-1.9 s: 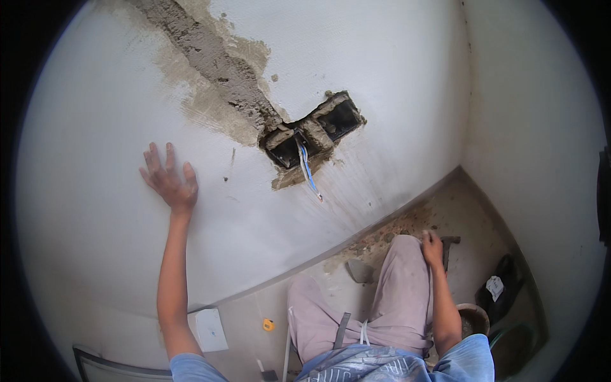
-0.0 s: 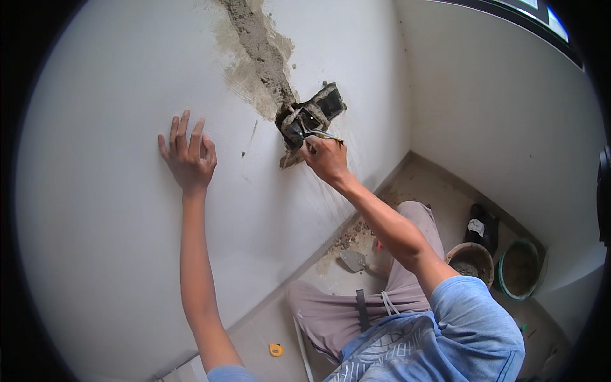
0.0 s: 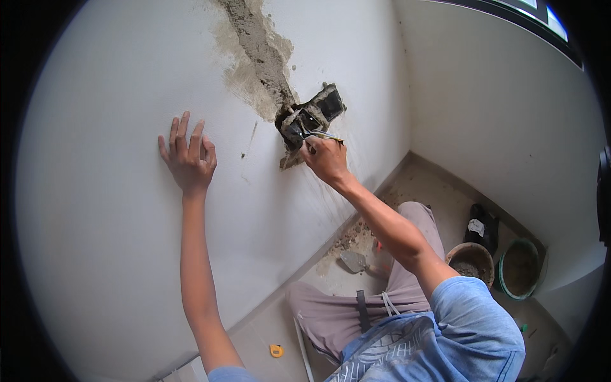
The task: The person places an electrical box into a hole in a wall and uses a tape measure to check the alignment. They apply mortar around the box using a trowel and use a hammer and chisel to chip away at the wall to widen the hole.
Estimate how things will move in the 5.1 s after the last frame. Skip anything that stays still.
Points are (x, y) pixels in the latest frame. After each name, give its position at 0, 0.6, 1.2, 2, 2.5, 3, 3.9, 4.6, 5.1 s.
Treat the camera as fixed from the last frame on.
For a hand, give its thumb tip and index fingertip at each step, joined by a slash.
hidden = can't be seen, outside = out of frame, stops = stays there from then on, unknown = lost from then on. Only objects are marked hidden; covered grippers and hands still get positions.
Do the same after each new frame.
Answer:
black electrical box: (299, 131) (313, 145) (319, 143) (323, 141) (334, 144) (334, 166) (336, 166) (339, 164) (332, 161)
white cable with colored wires: (317, 134) (304, 130) (306, 127) (303, 132) (313, 132) (313, 145) stops
left hand: (202, 138)/(203, 124) (201, 138)/(202, 122) (201, 138)/(202, 122) (200, 135)/(201, 121) (208, 130)/(206, 120) (313, 154)/(317, 161) (322, 148)/(324, 151) (321, 149)/(322, 153) (319, 144)/(318, 152)
right hand: (305, 145)/(311, 149) (310, 158)/(322, 165) (317, 157)/(330, 160) (324, 156)/(336, 155) (337, 160)/(348, 159) (333, 183)/(342, 185) (336, 182)/(345, 185) (350, 182)/(353, 176) (347, 164)/(340, 159)

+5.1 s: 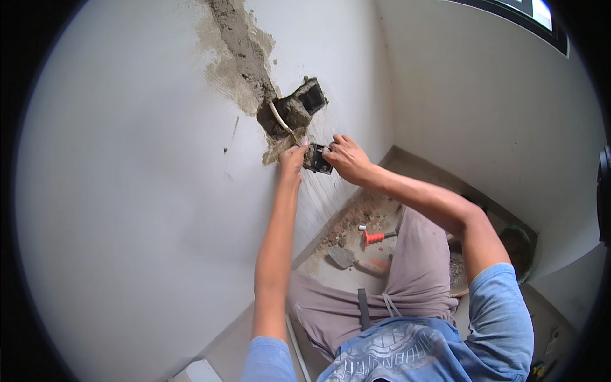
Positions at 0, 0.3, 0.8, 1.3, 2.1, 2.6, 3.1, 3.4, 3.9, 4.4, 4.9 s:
black electrical box: (319, 159) (322, 163) (331, 169) (427, 179) (482, 235) (451, 265) (451, 262) (468, 270) (477, 252) (469, 218) (463, 219)
left hand: (305, 142)/(305, 150) (308, 142)/(308, 151) (311, 146)/(309, 155) (296, 150)/(298, 157) (203, 193)/(199, 190) (205, 193)/(202, 189) (207, 191)/(203, 189) (205, 193)/(200, 191) (209, 193)/(204, 191) (223, 198)/(220, 192) (225, 190)/(222, 182)
right hand: (335, 159)/(327, 155) (350, 149)/(343, 132) (338, 171)/(337, 159) (438, 172)/(434, 176) (485, 233)/(484, 233) (484, 253)/(488, 243) (449, 272)/(459, 247) (471, 278)/(469, 257) (474, 270)/(473, 249) (468, 209)/(476, 191) (329, 115)/(323, 109)

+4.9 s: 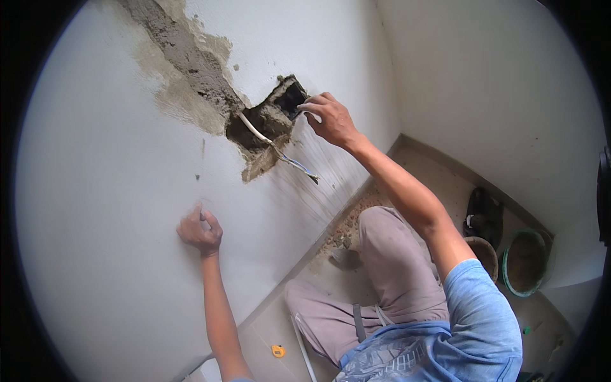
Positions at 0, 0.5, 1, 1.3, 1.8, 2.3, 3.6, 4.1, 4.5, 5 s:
black electrical box: (292, 98) (291, 97) (289, 97) (290, 97) (458, 156) (482, 258) (415, 266) stops
white cable with colored wires: (280, 153) (280, 153) (280, 153) (280, 153) (280, 153) (280, 153) (280, 153) (280, 153) (284, 150) (212, 145)
left hand: (204, 211)/(199, 203) (205, 213)/(200, 206) (205, 213)/(200, 207) (205, 214)/(199, 207) (197, 219)/(190, 216) (195, 214)/(190, 208) (204, 213)/(199, 207) (293, 170)/(284, 154) (299, 161)/(294, 161) (184, 112)/(190, 124)
right hand: (310, 114)/(303, 107) (303, 114)/(303, 111) (306, 117)/(302, 113) (308, 119)/(304, 116) (462, 190)/(457, 182) (478, 276)/(478, 271) (420, 256)/(422, 259) (431, 303)/(426, 301) (411, 286)/(408, 284) (374, 267)/(376, 262)

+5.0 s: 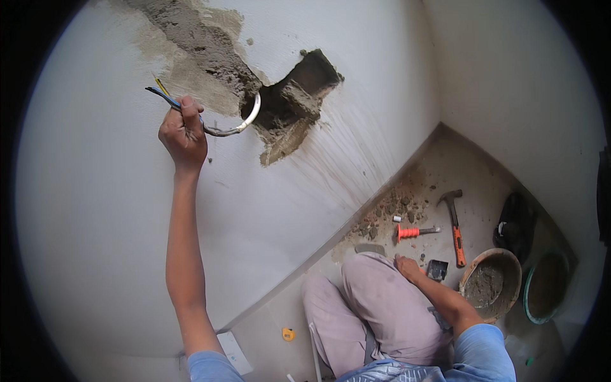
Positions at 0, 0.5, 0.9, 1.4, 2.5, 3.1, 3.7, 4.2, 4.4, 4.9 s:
white cable with colored wires: (220, 133) (213, 141) (221, 136) (221, 137) (233, 125) (223, 135) (227, 134) (220, 136) (221, 131) (217, 132)
trowel with wooden handle: (386, 256) (384, 175) (315, 150) (288, 124) (411, 150) (499, 258) (346, 91) (345, 95) (334, 88) (328, 90)
left hand: (187, 99)/(198, 110) (194, 107)/(201, 117) (201, 103)/(206, 114) (202, 103)/(206, 115) (212, 93)/(216, 99) (197, 104)/(206, 107) (204, 101)/(212, 104) (197, 106)/(206, 107) (198, 102)/(207, 101) (194, 103)/(205, 100)
right hand: (395, 264)/(398, 258) (393, 198)/(395, 201) (295, 154)/(301, 158) (273, 121)/(276, 123) (428, 159)/(416, 166) (487, 280)/(501, 263) (346, 126)/(347, 92) (367, 138)/(351, 109) (353, 127)/(332, 99) (350, 117)/(330, 103)

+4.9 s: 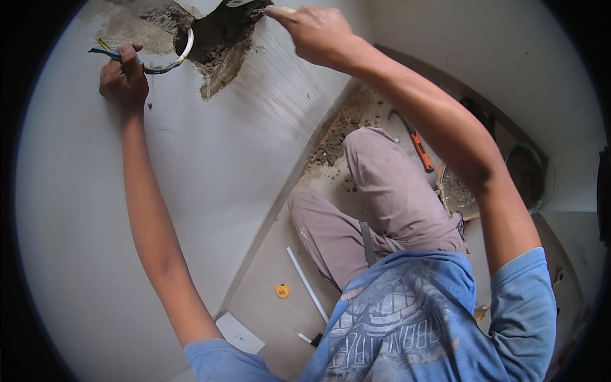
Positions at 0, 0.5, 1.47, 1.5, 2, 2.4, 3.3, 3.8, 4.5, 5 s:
trowel with wooden handle: (263, 7) (270, 3) (251, 28) (250, 34) (238, 46) (234, 60) (499, 206) (338, 21) (234, 35) (227, 62)
right hand: (289, 23)/(267, 16) (288, 33)/(268, 7) (234, 28)/(238, 35) (234, 30)/(237, 37) (241, 44)/(246, 52) (240, 55)/(243, 63) (501, 229)/(507, 204) (359, 27)/(346, 24) (224, 33)/(226, 37) (218, 61)/(228, 58)

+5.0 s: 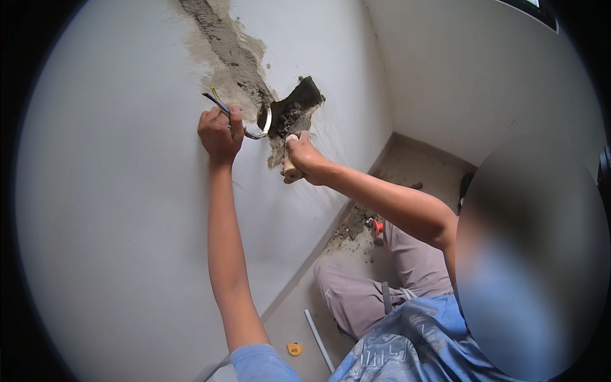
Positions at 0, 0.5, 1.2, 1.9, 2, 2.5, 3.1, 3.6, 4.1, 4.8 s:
white cable with colored wires: (250, 135) (244, 134) (243, 138) (249, 135) (252, 134) (252, 133) (252, 134) (254, 129) (243, 135) (233, 141)
trowel with wooden handle: (291, 142) (387, 153) (451, 171) (332, 119) (335, 114) (321, 107) (320, 107) (310, 120) (301, 144) (314, 140)
left hand: (235, 106)/(236, 110) (228, 107)/(231, 109) (225, 109)/(227, 113) (233, 106)/(236, 111) (235, 105)/(237, 110) (235, 102)/(233, 111) (237, 104)/(234, 119) (238, 102)/(236, 104) (227, 108)/(231, 110) (216, 112)/(220, 111)
right hand: (287, 140)/(290, 139) (405, 154)/(387, 158) (459, 203)/(456, 177) (342, 146)/(337, 124) (345, 138)/(342, 116) (318, 126)/(324, 117) (317, 113)/(322, 112) (309, 130)/(312, 122) (318, 168)/(305, 144) (346, 134)/(320, 129)

